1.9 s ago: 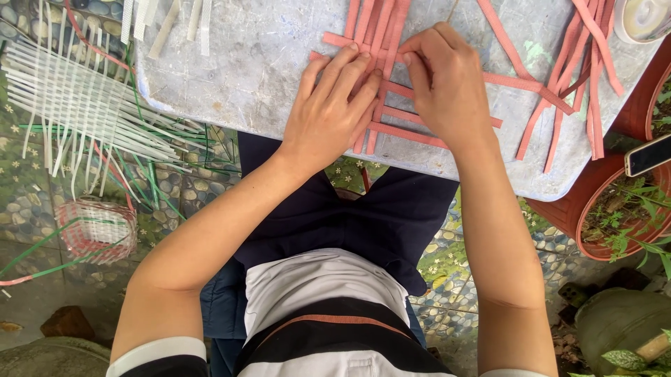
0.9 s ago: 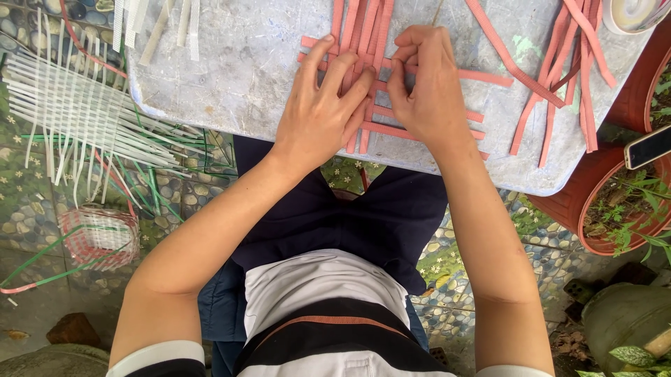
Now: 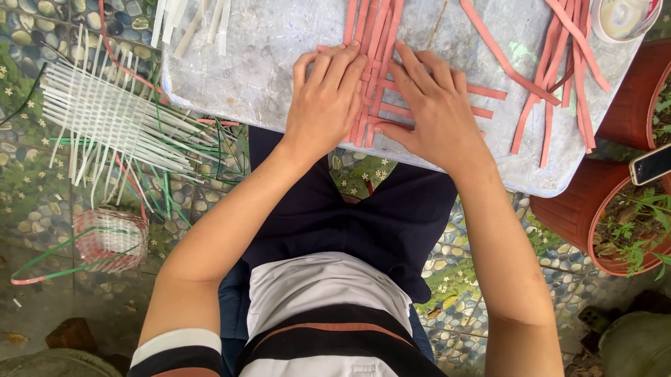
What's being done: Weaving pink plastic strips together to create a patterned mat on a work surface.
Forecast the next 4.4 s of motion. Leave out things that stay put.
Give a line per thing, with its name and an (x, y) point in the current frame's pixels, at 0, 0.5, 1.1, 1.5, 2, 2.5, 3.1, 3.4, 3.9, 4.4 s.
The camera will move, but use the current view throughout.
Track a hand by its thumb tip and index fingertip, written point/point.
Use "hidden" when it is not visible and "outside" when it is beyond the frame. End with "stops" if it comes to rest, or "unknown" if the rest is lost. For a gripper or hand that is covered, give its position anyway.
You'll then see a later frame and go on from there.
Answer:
pink woven strip mat: (370, 82) (369, 80) (358, 78) (358, 71) (358, 71) (359, 80) (360, 81) (361, 81) stops
left hand: (356, 81)/(365, 57) (356, 83)/(366, 57) (324, 96)/(358, 45) (321, 104)/(355, 41) (322, 125)/(356, 42) (335, 121)/(357, 49) (336, 124)/(364, 56) (339, 129)/(366, 33) (337, 107)/(328, 5) (321, 114)/(341, 53)
right hand: (374, 123)/(391, 66) (371, 122)/(389, 61) (374, 114)/(387, 58) (373, 107)/(385, 55) (371, 110)/(384, 54) (368, 114)/(388, 55) (372, 116)/(386, 57) (372, 118)/(385, 60) (395, 114)/(414, 56) (392, 111)/(388, 87)

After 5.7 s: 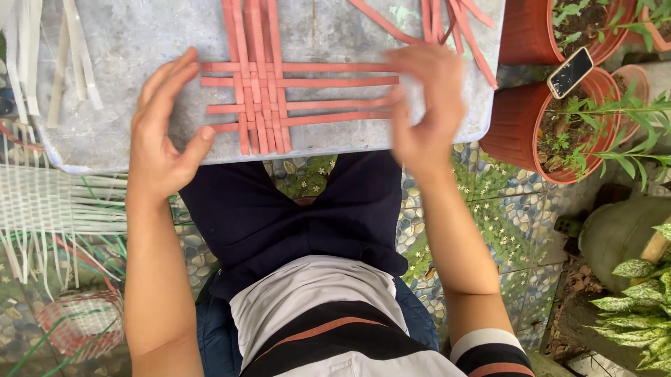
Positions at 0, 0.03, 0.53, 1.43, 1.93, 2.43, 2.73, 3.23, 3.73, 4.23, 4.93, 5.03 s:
pink plastic strip: (469, 4) (469, 4) (469, 4) (469, 4) (469, 4) (469, 4) outside outside (442, 3) (312, 15) (312, 22) (312, 27)
bent pink plastic strip: (374, 17) (374, 17) (371, 14) (368, 8) (396, 26) stops
left hand: (214, 124)/(198, 67) (213, 124)/(197, 66) (211, 118)/(202, 73) (210, 118)/(202, 75) (210, 116)/(203, 76) (211, 117)/(204, 78) (212, 116)/(204, 77) (212, 119)/(203, 78) (212, 109)/(205, 73) (281, 104)/(272, 69) (280, 105)/(284, 91) (282, 104)/(285, 93)
right hand: (400, 84)/(387, 65) (423, 68)/(409, 54) (396, 35)/(393, 20) (373, 22)/(369, 17) outside unknown

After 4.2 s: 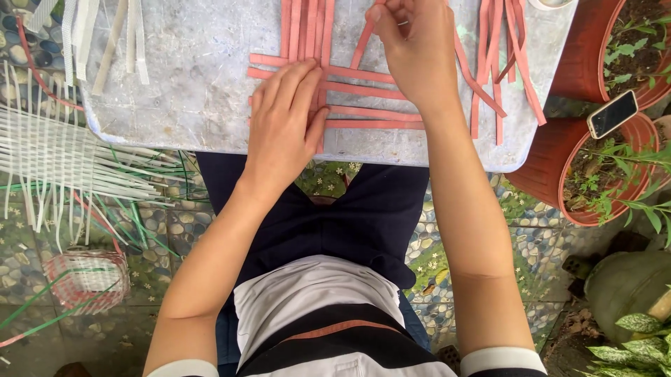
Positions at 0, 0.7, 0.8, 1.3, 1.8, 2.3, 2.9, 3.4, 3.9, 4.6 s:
pink plastic strip: (371, 21) (367, 26) (366, 32) (365, 40) (368, 53) (376, 64) (403, 69) (373, 86) (365, 82) (342, 81)
left hand: (322, 105)/(321, 70) (321, 105)/(328, 93) (324, 105)/(329, 95) (333, 121)/(330, 92) (329, 122)/(330, 94) (329, 122)/(329, 93) (330, 121)/(329, 93) (330, 121)/(330, 93) (333, 122)/(330, 96) (323, 114)/(330, 97)
right hand: (380, 6)/(381, 12) (377, 30)/(399, 50) (377, 35)/(396, 56) (371, 64)/(372, 61) (379, 28)/(398, 55) (403, 39)/(412, 45) (421, 43)/(430, 63) (374, 60)/(383, 65) (371, 46)/(393, 52) (337, 130)/(346, 40)

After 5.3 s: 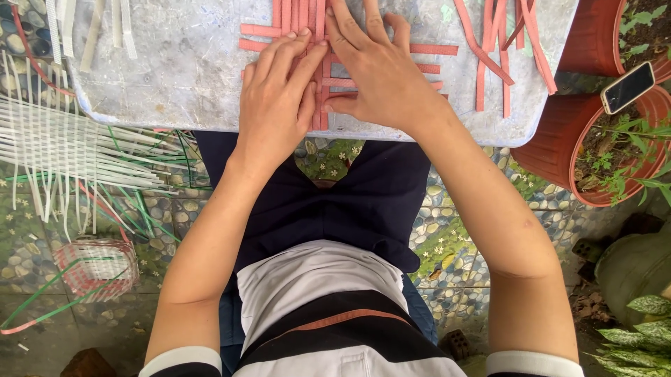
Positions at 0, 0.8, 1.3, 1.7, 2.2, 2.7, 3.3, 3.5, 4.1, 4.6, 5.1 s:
pink plastic strip: (320, 44) (325, 39) (329, 26) (326, 7) stops
long pink plastic strip: (533, 37) (533, 37) (533, 37) (533, 37) (533, 37) (533, 37) (533, 37) (533, 37) (528, 1) outside outside
left hand: (306, 82)/(323, 50) (266, 72)/(282, 31) (275, 81)/(298, 31) (294, 64)/(302, 29) (308, 76)/(299, 34) (300, 72)/(294, 35) (300, 74)/(295, 36) (304, 73)/(299, 38) (305, 71)/(297, 41) (303, 71)/(296, 41) (298, 73)/(294, 41)
right hand: (322, 103)/(330, 17) (317, 96)/(331, 38) (313, 93)/(327, 35) (313, 87)/(327, 35) (315, 88)/(326, 36) (315, 92)/(323, 40) (316, 93)/(325, 42) (354, 111)/(346, 75) (535, 9)/(540, 5) outside outside

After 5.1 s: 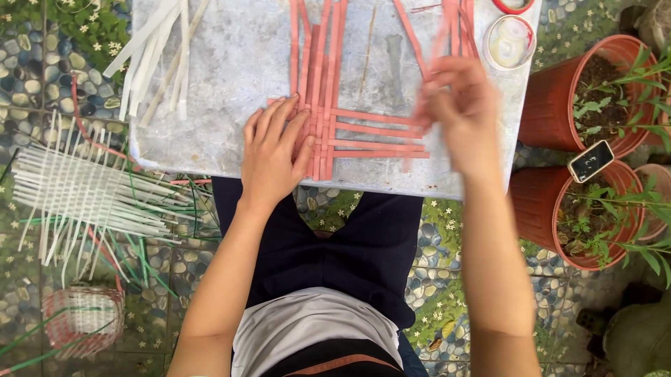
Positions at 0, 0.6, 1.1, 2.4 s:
long pink plastic strip: (431, 68) (348, 103) (382, 101) (380, 182)
left hand: (310, 135)/(308, 112) (310, 139)/(307, 114) (309, 144)/(306, 115) (389, 263)/(361, 259)
right hand: (427, 88)/(433, 73) (347, 115)/(353, 101) (364, 117)/(359, 122) (387, 187)/(385, 222)

